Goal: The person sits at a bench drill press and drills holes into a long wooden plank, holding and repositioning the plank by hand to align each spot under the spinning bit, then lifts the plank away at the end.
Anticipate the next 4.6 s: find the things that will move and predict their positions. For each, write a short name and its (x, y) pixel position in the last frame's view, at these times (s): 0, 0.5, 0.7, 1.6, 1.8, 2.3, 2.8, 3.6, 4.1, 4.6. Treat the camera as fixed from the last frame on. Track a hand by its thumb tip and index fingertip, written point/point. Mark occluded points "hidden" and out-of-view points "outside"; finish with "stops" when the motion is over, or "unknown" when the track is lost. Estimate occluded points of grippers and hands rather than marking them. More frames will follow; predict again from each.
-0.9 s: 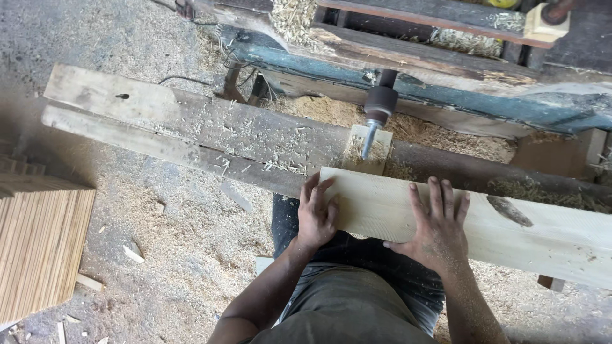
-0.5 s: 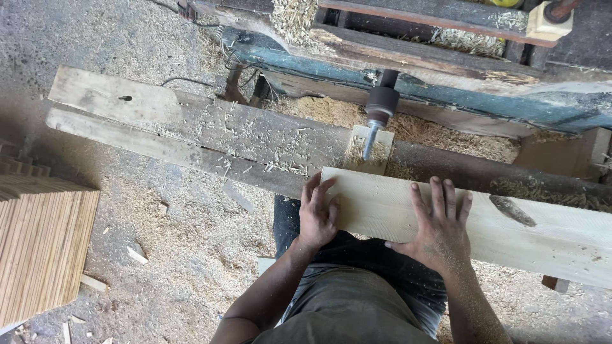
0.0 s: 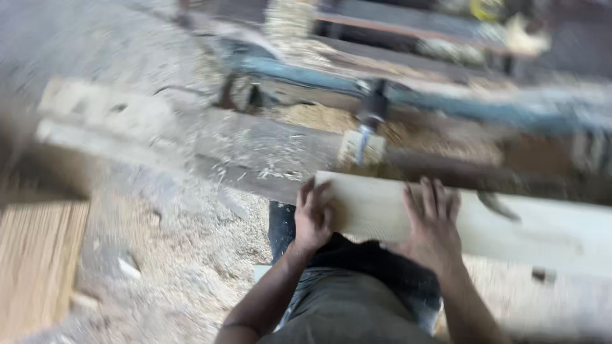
left hand: (328, 207)/(335, 190) (328, 204)/(327, 183) stops

